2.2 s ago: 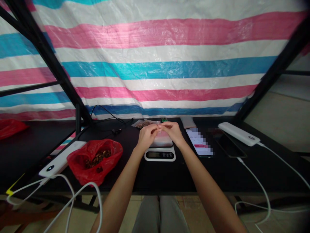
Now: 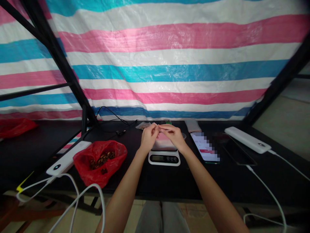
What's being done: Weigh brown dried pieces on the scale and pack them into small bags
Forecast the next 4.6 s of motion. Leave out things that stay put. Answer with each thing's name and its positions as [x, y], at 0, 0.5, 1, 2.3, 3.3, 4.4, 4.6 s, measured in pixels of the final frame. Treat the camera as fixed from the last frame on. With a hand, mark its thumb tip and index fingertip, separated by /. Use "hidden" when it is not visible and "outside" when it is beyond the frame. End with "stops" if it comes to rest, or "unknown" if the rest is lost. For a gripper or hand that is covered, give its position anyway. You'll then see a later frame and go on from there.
small clear zip bag: [159, 131] [159, 132] [162, 132] [117, 144] [105, 148] [92, 157] [90, 156]
left hand: [159, 126]/[160, 132] [161, 126]/[160, 131] [162, 128]/[162, 133] [104, 134]/[105, 143] [85, 150]/[87, 150] [85, 150]/[87, 149] [82, 149]/[86, 148]
right hand: [162, 130]/[158, 127] [160, 131]/[159, 128] [164, 130]/[160, 128] [128, 138]/[123, 143] [113, 146]/[114, 141] [96, 144]/[94, 145] [98, 146]/[96, 142]

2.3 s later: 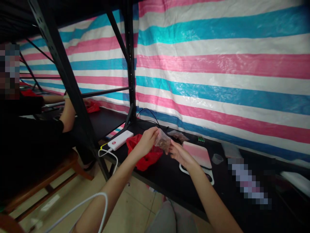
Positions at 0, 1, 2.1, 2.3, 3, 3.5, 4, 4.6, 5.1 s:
small clear zip bag: [163, 141] [148, 142] [142, 144] [140, 143] [141, 143] [142, 143] [143, 143] [144, 140] [146, 136]
left hand: [159, 131]/[158, 137] [135, 138]/[135, 138] [139, 137]/[139, 137] [137, 136]/[138, 136] [137, 142]/[136, 143] [137, 141]/[137, 142] [138, 139]/[137, 140] [138, 140]/[137, 139] [139, 142]/[137, 143]
right hand: [171, 140]/[164, 142] [156, 142]/[154, 138] [147, 136]/[145, 136] [147, 137]/[145, 134] [148, 142]/[147, 142] [146, 148]/[146, 145] [147, 150]/[147, 145] [148, 145]/[148, 145] [149, 143]/[148, 143]

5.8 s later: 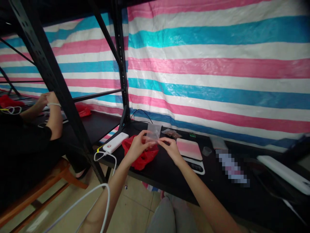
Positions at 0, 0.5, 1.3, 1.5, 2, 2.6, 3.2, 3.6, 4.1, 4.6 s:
small clear zip bag: [154, 133] [192, 134] [197, 131] [196, 134] [192, 130] [192, 128] [191, 130] [190, 130] [190, 131] [188, 133]
left hand: [154, 141]/[151, 135] [188, 140]/[184, 138] [192, 137]/[188, 135] [190, 137]/[186, 137] [187, 136]/[184, 136] [185, 134]/[184, 137] [188, 138]/[187, 138] [187, 137]/[185, 141] [190, 139]/[187, 140] [186, 139]/[186, 143]
right hand: [159, 141]/[158, 140] [196, 129]/[194, 130] [195, 138]/[192, 137] [195, 138]/[193, 139] [195, 139]/[193, 140] [194, 137]/[193, 140] [195, 138]/[193, 138] [192, 138]/[192, 138] [191, 140]/[190, 139] [189, 140]/[188, 140]

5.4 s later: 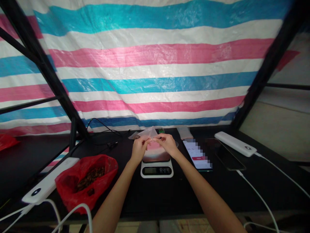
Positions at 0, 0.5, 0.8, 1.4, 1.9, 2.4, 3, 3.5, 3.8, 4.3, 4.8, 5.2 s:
small clear zip bag: [148, 134] [149, 130] [150, 129] [183, 132] [180, 132] [181, 133] hidden hidden hidden hidden hidden hidden
small clear zip bag: hidden hidden hidden [141, 137] [140, 137] [150, 132] [149, 140] [151, 143] [151, 143] stops
left hand: [150, 140]/[150, 143] [150, 139]/[149, 134] [150, 138]/[146, 132] [140, 142]/[139, 137] [133, 140]/[135, 138] [141, 134]/[139, 131] [150, 138]/[152, 139] [152, 139]/[154, 142] stops
right hand: [154, 138]/[154, 139] [158, 134]/[156, 138] [158, 134]/[157, 136] [189, 131]/[189, 131] [183, 127]/[184, 124] [155, 137]/[154, 137] [154, 142]/[150, 136] [155, 141]/[154, 137] stops

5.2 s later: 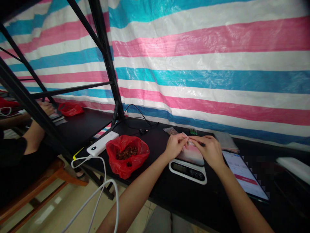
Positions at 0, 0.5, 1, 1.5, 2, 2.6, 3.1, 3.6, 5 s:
small clear zip bag: [188, 142] [191, 142] [178, 141] [139, 133] [132, 140] [125, 145] [125, 144] [126, 144] [129, 138]
left hand: [189, 138]/[190, 142] [195, 141]/[194, 145] [175, 136]/[175, 141] [133, 129]/[134, 136] [113, 137]/[116, 134] [122, 143]/[123, 138] [120, 140]/[123, 138] [120, 146]/[120, 144] [123, 149]/[123, 144]
right hand: [192, 139]/[189, 137] [196, 137]/[195, 136] [181, 140]/[180, 134] [147, 135]/[143, 139] [138, 141]/[139, 137] [130, 143]/[129, 136] [132, 138]/[130, 135] [132, 135]/[131, 132] [134, 140]/[136, 139]

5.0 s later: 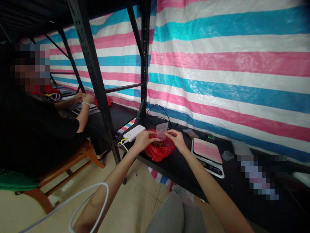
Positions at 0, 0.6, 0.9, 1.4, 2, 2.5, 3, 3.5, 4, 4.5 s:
small clear zip bag: [162, 131] [171, 135] [180, 136] [194, 142] [206, 139] [203, 128] [206, 129] [211, 130] stops
left hand: [158, 138]/[156, 135] [165, 140]/[164, 139] [172, 141]/[171, 139] [188, 147]/[187, 147] [197, 143]/[197, 143] [201, 133]/[199, 133] [203, 134]/[202, 134] [204, 136]/[202, 136] stops
right hand: [166, 134]/[165, 133] [178, 128]/[175, 127] [187, 127]/[185, 127] [195, 132]/[192, 131] [223, 130]/[218, 130] unknown

